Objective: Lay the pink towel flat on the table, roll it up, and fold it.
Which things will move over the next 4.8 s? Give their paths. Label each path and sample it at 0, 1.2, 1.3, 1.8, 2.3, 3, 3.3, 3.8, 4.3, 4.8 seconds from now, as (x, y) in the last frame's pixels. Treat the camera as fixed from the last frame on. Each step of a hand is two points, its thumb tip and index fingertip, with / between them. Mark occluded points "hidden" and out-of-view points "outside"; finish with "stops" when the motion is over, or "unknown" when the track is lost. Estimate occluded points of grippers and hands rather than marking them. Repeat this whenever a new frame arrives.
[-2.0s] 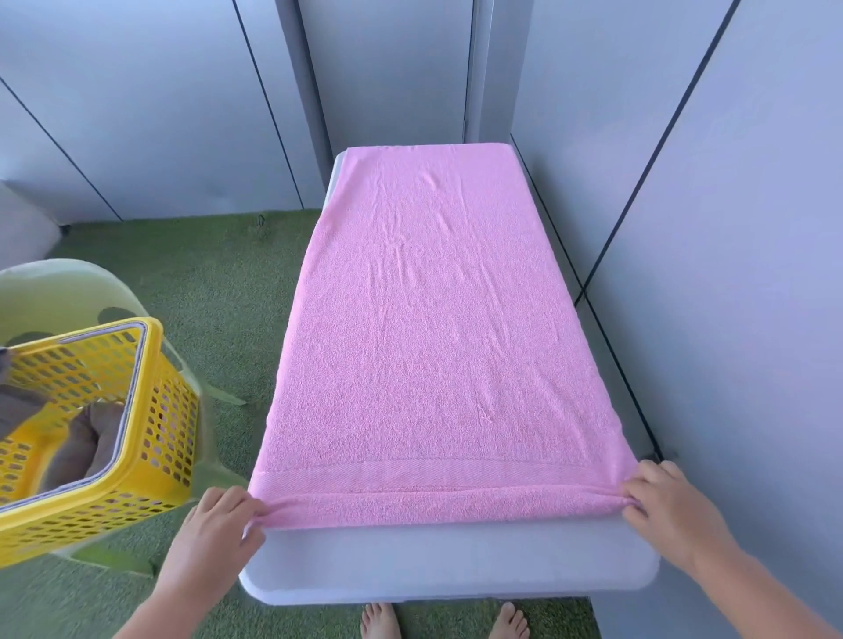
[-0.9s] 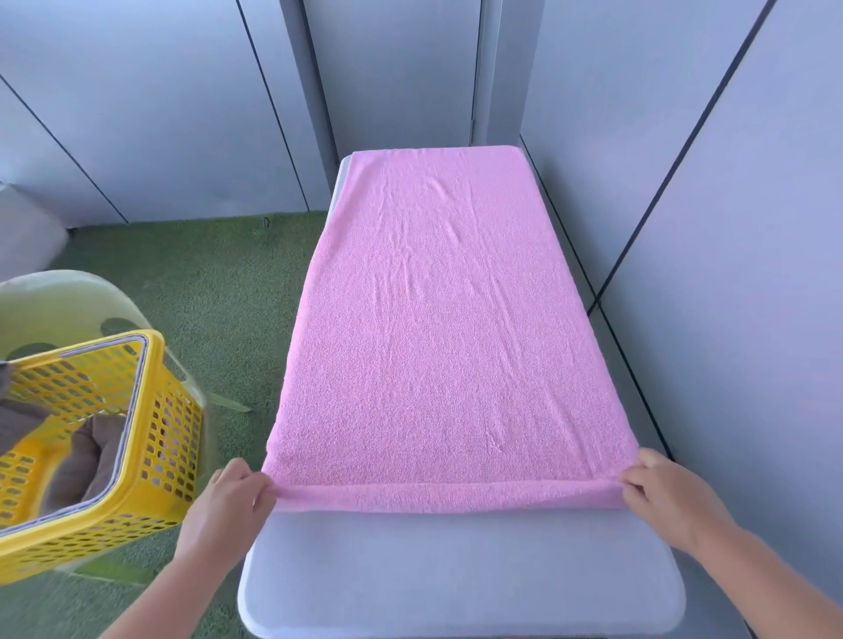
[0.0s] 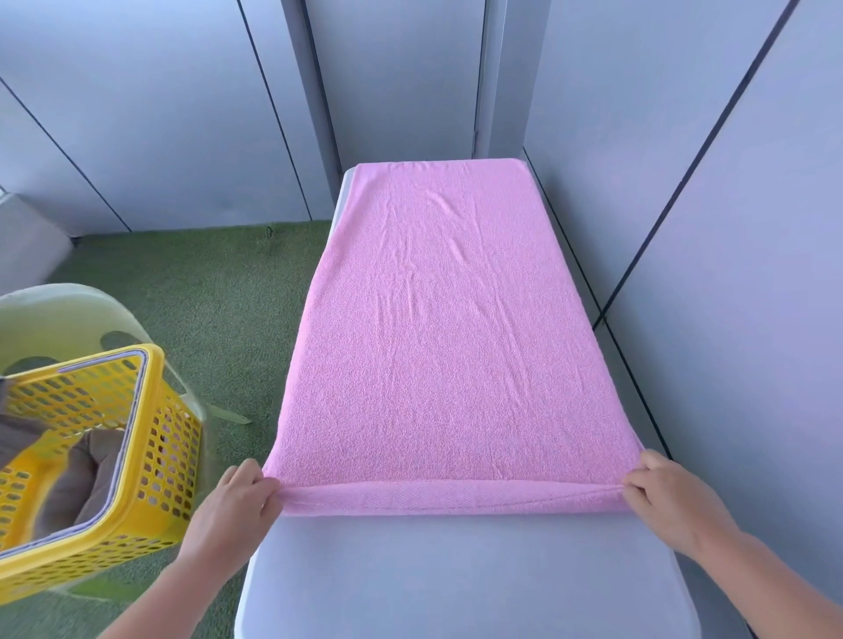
pink towel: (448, 339) (446, 328) (447, 327) (448, 325) (446, 326) (447, 320) (449, 331) (451, 322) stops
left hand: (276, 493)/(276, 500) (280, 499)/(291, 474) (287, 486)/(292, 474) (280, 464)/(291, 461) (284, 482)/(287, 481) (282, 474)/(292, 458) (281, 476)/(279, 483) (285, 486)/(290, 461) (278, 460)/(285, 458) (289, 467)/(293, 462)
right hand: (635, 486)/(647, 509) (629, 486)/(609, 466) (622, 482)/(608, 473) (632, 464)/(614, 463) (624, 466)/(626, 480) (627, 479)/(611, 458) (623, 462)/(642, 478) (631, 469)/(612, 449) (632, 457)/(622, 461) (615, 464)/(603, 456)

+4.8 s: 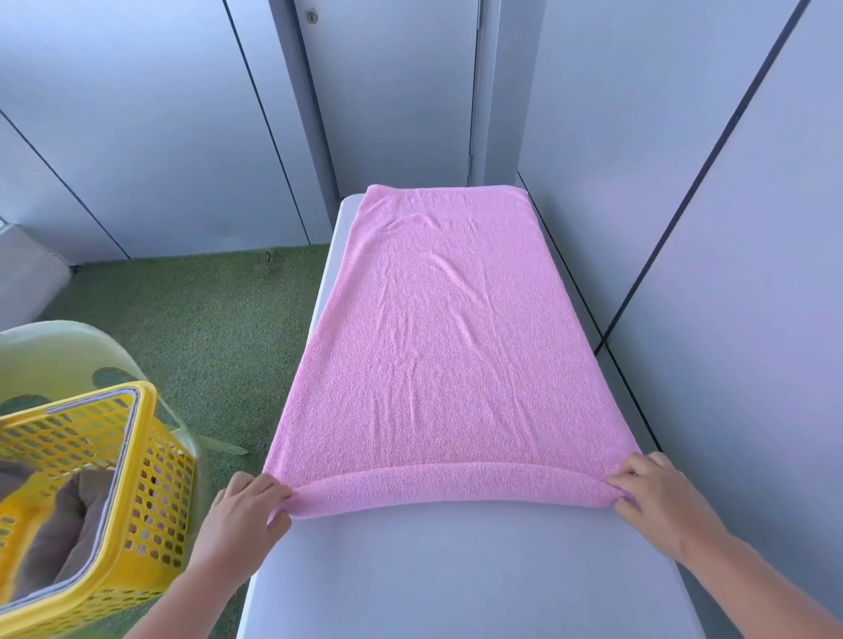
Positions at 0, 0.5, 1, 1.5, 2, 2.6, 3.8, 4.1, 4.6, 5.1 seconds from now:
pink towel: (450, 356) (451, 358) (449, 371) (453, 362) (453, 375) (452, 363) (458, 383) (467, 390) (458, 392) (430, 382)
left hand: (283, 517)/(287, 509) (278, 498)/(290, 490) (279, 529)/(279, 529) (282, 504)/(293, 490) (285, 513)/(283, 521) (292, 504)/(287, 510) (284, 508)/(294, 500) (276, 550)/(286, 503) (295, 479)/(282, 446) (291, 460)/(312, 454)
right hand: (625, 506)/(612, 497) (632, 496)/(612, 479) (622, 500)/(642, 521) (632, 507)/(612, 481) (622, 490)/(641, 513) (616, 489)/(634, 501) (627, 489)/(645, 513) (640, 546)/(622, 521) (488, 510)/(489, 485) (318, 425)/(315, 431)

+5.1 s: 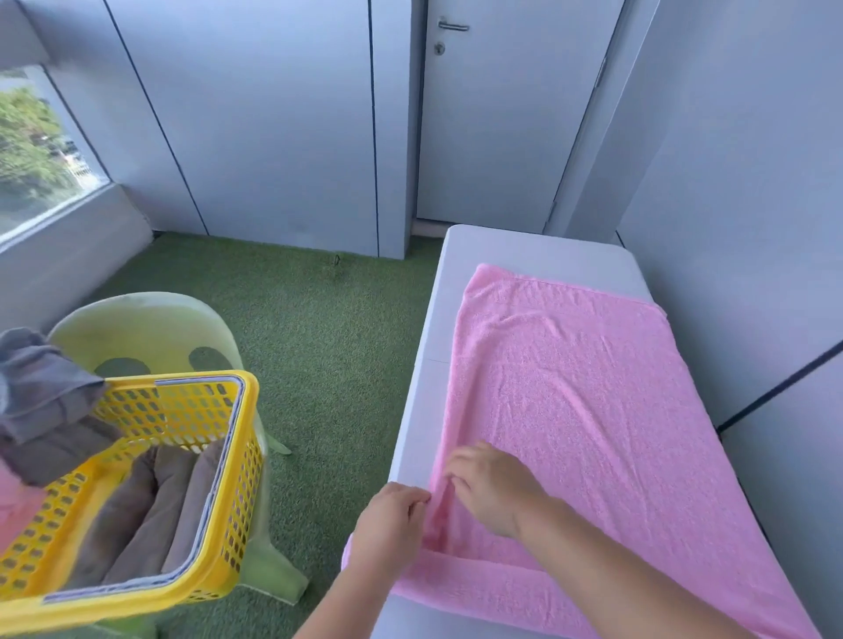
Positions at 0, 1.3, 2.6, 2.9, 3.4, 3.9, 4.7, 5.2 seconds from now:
pink towel: (586, 458) (561, 434) (597, 472) (595, 482) (615, 548) (635, 548) (610, 505) (613, 497)
left hand: (414, 504)/(432, 500) (411, 451)/(400, 470) (395, 550)/(398, 533) (381, 593)/(396, 544) outside outside (350, 629)/(374, 610) (349, 562)/(361, 543)
right hand: (459, 476)/(448, 479) (463, 402)/(466, 393) outside outside outside outside outside outside

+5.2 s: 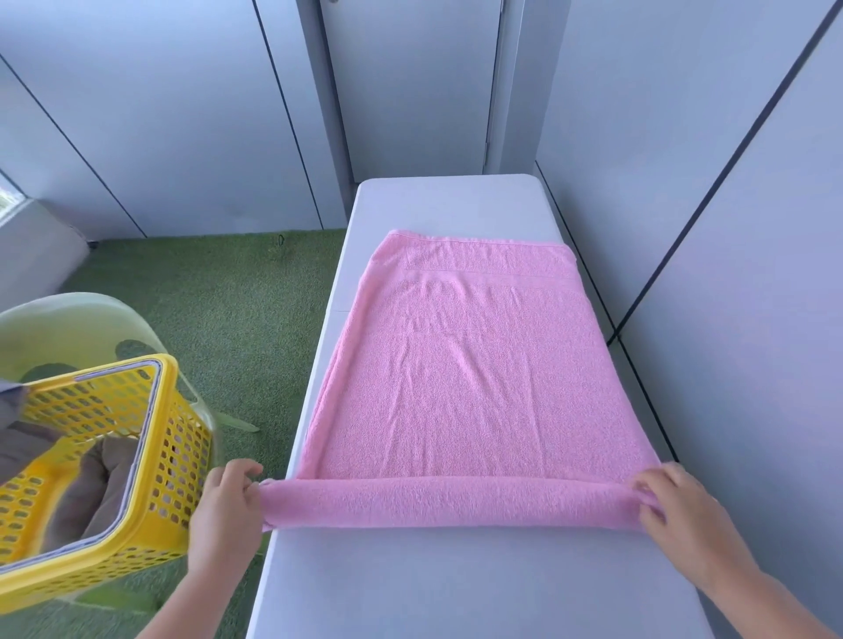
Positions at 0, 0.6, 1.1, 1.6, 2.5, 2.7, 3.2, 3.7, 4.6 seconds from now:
pink towel: (476, 393) (478, 397) (477, 395) (473, 387) (419, 363) (423, 355) (422, 355) (402, 361) (477, 412)
left hand: (248, 490)/(258, 473) (292, 523)/(296, 496) (275, 479)/(276, 498) (256, 478)/(274, 472) (279, 454)/(280, 454) (307, 436)/(296, 445) (293, 437)/(283, 445) (277, 439)/(274, 445) (300, 536)/(315, 501)
right hand: (653, 516)/(635, 500) (653, 541)/(649, 537) (630, 531)/(612, 500) (618, 492)/(608, 487) (304, 419)/(304, 422) (318, 428)/(312, 425) (329, 373)/(329, 374) (311, 331)/(299, 336) (634, 587)/(609, 535)

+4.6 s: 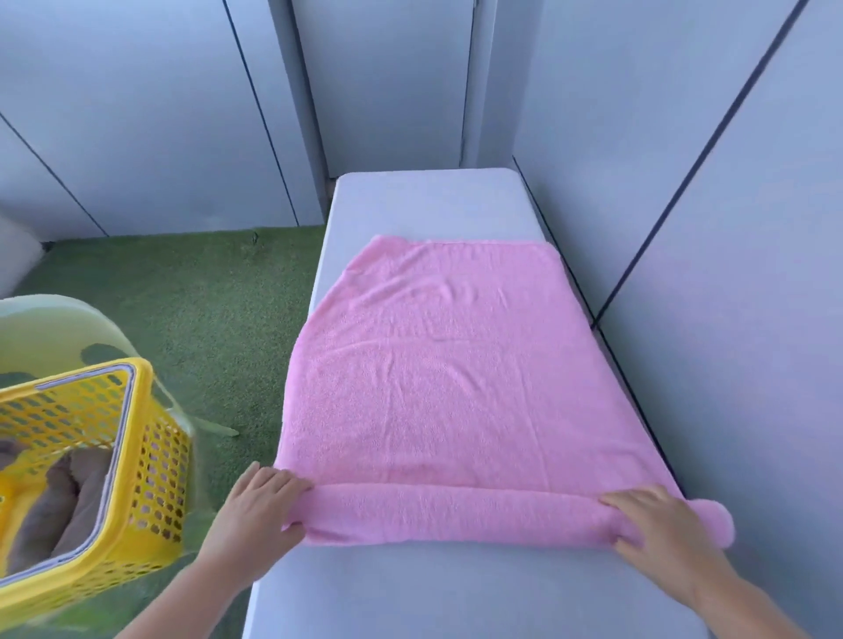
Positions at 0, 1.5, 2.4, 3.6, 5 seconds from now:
pink towel: (468, 402) (472, 398) (470, 394) (474, 401) (478, 423)
left hand: (293, 536)/(307, 499) (282, 520)/(297, 496) (301, 531)/(313, 486) (335, 486)/(339, 480) (327, 534)/(340, 497)
right hand: (624, 562)/(599, 514) (642, 496)/(620, 486) (625, 520)/(607, 479) (601, 468)/(593, 474) (619, 541)/(597, 507)

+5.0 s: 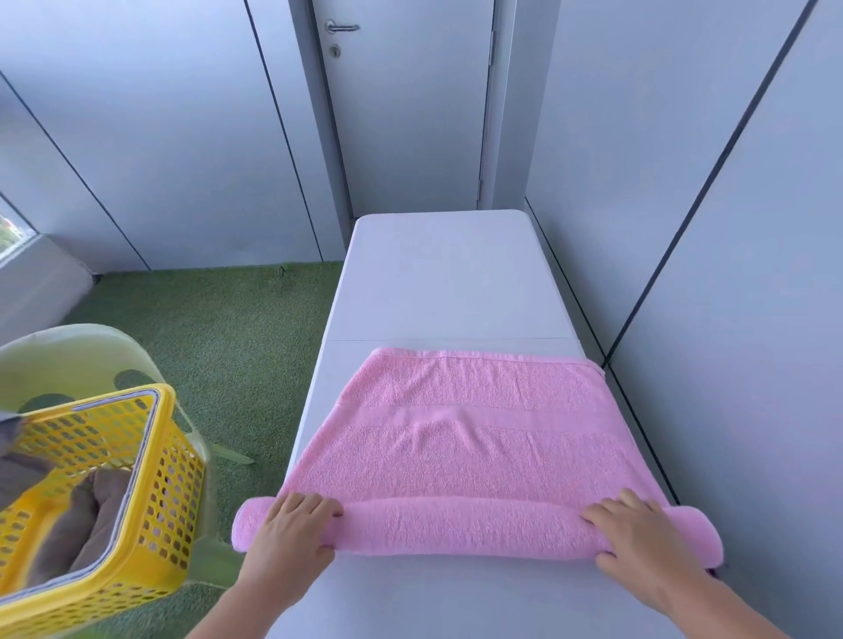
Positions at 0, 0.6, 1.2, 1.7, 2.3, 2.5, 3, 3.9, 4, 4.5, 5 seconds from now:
pink towel: (478, 461) (472, 463) (479, 444) (458, 435) (466, 439) (466, 451) (461, 468) (470, 490) (469, 490) (469, 467) (469, 467)
left hand: (324, 567)/(339, 529) (373, 541)/(368, 508) (387, 369)/(400, 334) (370, 355)/(361, 359) (304, 355)/(298, 357) (296, 361)/(303, 352) (410, 434)/(414, 402) (306, 602)/(328, 562) (307, 588)/(323, 552) (328, 568)/(337, 523) (342, 543)/(360, 494)
right hand: (622, 595)/(599, 556) (502, 498)/(511, 484) (433, 381)/(428, 359) (507, 368)/(512, 364) (613, 363)/(624, 361) (615, 367)/(605, 358) (502, 443)/(505, 412) (664, 616)/(633, 591) (657, 597)/(632, 572) (624, 576)/(609, 537) (611, 552)/(591, 510)

